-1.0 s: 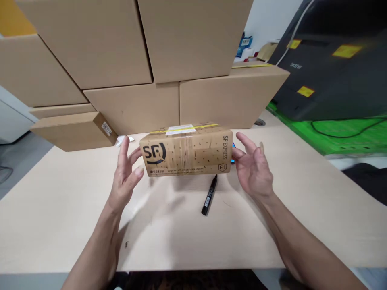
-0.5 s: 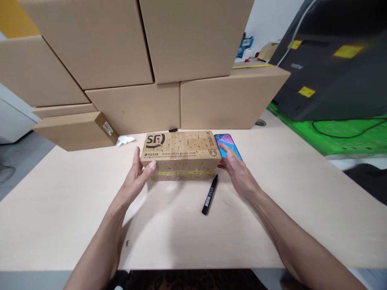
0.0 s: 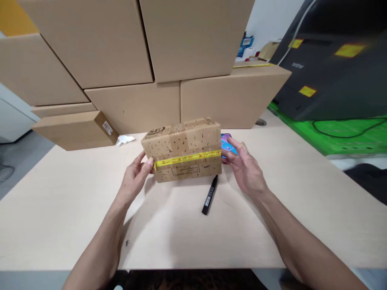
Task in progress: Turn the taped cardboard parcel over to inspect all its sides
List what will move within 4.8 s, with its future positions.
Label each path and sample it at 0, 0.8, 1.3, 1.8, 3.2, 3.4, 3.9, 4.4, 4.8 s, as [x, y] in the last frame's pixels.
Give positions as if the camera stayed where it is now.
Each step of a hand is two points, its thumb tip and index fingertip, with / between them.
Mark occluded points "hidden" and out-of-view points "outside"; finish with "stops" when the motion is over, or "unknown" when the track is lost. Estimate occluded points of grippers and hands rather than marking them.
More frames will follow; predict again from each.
SF Express cardboard parcel with yellow tape: [184, 150] [182, 147] [185, 150] [209, 150] [167, 138] [169, 142] [166, 185] [177, 166] [184, 166]
left hand: [154, 158]/[151, 149] [151, 178]/[144, 143] [181, 184]/[177, 156] [172, 192]/[156, 148] [173, 170]/[153, 142] [164, 171]/[142, 140] [142, 188]/[117, 139] [152, 158]/[150, 142] [153, 216]/[165, 169]
right hand: [241, 144]/[226, 138] [221, 147]/[208, 152] [205, 169]/[196, 158] [230, 154]/[208, 155] [193, 159]/[187, 139] [189, 165]/[187, 139] [215, 164]/[219, 132] [195, 153]/[196, 143] [191, 158]/[187, 161]

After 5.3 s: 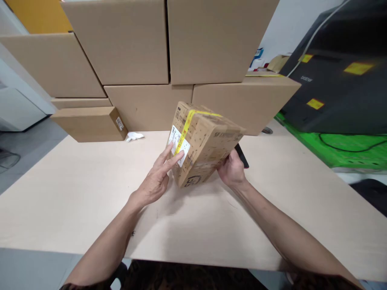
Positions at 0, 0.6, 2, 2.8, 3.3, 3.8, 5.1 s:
SF Express cardboard parcel with yellow tape: [203, 143] [192, 144] [186, 142] [195, 144] [192, 151] [191, 152] [193, 149]
left hand: [173, 173]/[183, 155] [154, 165]/[170, 146] [164, 157]/[174, 143] [172, 153]/[168, 149] [168, 152]/[170, 148] [151, 146]/[163, 143] [157, 149]/[160, 145]
right hand: [226, 142]/[211, 145] [224, 149]/[208, 147] [213, 149]/[205, 146] [225, 153]/[228, 142] [227, 149]/[221, 147] [231, 148]/[225, 148] [237, 147]/[232, 146]

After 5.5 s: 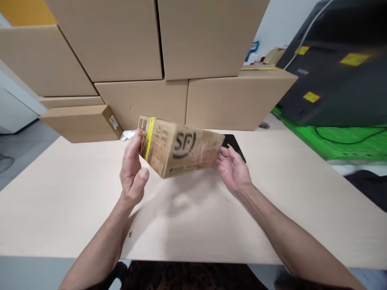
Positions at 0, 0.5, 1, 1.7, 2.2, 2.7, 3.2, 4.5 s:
SF Express cardboard parcel with yellow tape: [178, 147] [188, 160] [186, 159] [194, 164] [188, 158] [191, 153] [197, 151] [180, 162]
left hand: [146, 168]/[139, 138] [153, 158]/[138, 138] [137, 157]/[145, 136] [180, 199]/[167, 152] [160, 151]/[156, 149] [155, 155]/[157, 143] [154, 151]/[163, 143] [129, 160]/[137, 148]
right hand: [227, 145]/[217, 148] [231, 145]/[220, 145] [229, 151]/[222, 145] [231, 145]/[224, 144] [215, 150]/[214, 151] [232, 144]/[227, 144] [257, 150]/[244, 140] [221, 156]/[203, 149]

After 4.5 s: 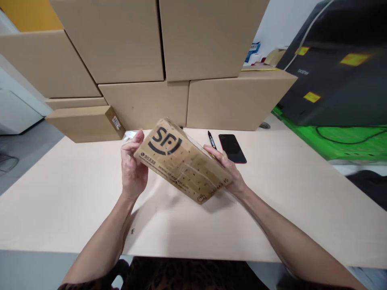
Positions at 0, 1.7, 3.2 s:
SF Express cardboard parcel with yellow tape: [181, 161] [192, 163] [198, 132]
left hand: [132, 158]/[139, 146] [154, 152]/[162, 143] [167, 164]/[151, 138]
right hand: [221, 156]/[204, 149] [227, 148]/[218, 140] [244, 147]/[232, 139]

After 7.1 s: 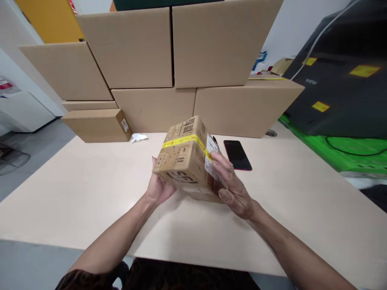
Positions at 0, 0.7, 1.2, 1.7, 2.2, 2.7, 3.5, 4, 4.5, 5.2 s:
SF Express cardboard parcel with yellow tape: [190, 159] [195, 162] [204, 163] [202, 158] [236, 172] [212, 154] [200, 164] [199, 144] [200, 159] [195, 157]
left hand: [152, 155]/[182, 153] [148, 148]/[167, 154] [164, 150]/[171, 154] [162, 152]/[170, 152] [177, 163]/[188, 170] [166, 154]/[176, 155] [165, 150]/[172, 153] [174, 165]/[163, 142] [160, 147]/[176, 152] [168, 165]/[160, 143]
right hand: [214, 191]/[207, 165] [222, 153]/[221, 151] [259, 152]/[245, 140] [251, 146]/[229, 151] unknown

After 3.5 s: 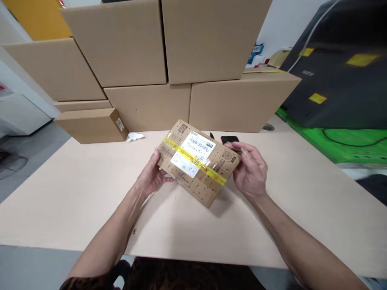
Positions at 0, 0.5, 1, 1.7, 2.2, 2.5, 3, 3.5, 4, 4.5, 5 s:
SF Express cardboard parcel with yellow tape: [197, 161] [196, 142] [198, 157] [192, 154] [203, 148] [201, 150] [202, 166] [200, 169] [194, 156] [194, 154] [197, 141]
left hand: [162, 148]/[169, 151] [171, 164]/[159, 140] [157, 146]/[173, 151] [164, 164]/[156, 142] [181, 186]/[156, 145] [178, 171]/[164, 141] [164, 163]/[165, 149] [158, 154]/[163, 145] [160, 151]/[168, 147] [162, 153]/[159, 149] [166, 161]/[161, 145]
right hand: [242, 150]/[235, 145] [240, 140]/[228, 142] [233, 148]/[229, 138] [241, 141]/[226, 141] [242, 143]/[237, 146] [242, 140]/[233, 146] [244, 142]/[234, 150] [236, 144]/[227, 139] [233, 145]/[227, 142] [233, 145]/[229, 144] [246, 142]/[237, 139]

